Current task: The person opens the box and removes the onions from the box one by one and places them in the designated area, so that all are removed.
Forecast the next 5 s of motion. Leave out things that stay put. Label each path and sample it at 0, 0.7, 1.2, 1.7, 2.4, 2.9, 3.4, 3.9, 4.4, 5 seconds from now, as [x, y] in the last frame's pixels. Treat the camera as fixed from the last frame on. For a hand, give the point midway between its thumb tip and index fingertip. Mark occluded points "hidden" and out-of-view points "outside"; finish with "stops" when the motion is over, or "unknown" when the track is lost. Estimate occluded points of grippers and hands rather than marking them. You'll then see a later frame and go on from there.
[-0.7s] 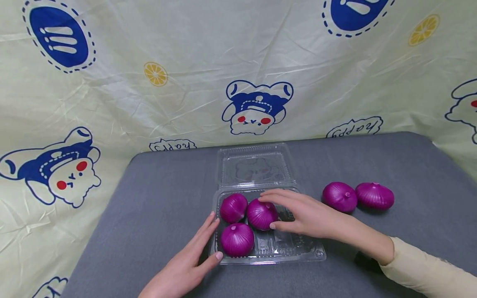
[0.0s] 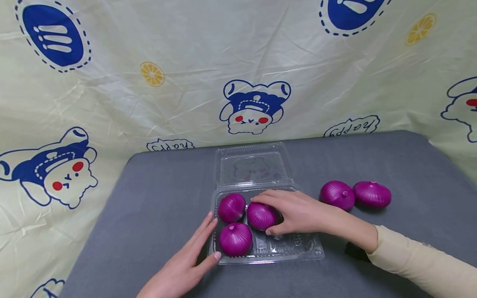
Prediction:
purple onion: [262, 215] [267, 213] [287, 204] [319, 187] [373, 174] [397, 178] [409, 186] [409, 191] [405, 192] [405, 193]
right hand: [266, 215] [271, 214] [292, 207] [325, 189] [378, 175] [397, 177] [408, 185] [408, 188] stops

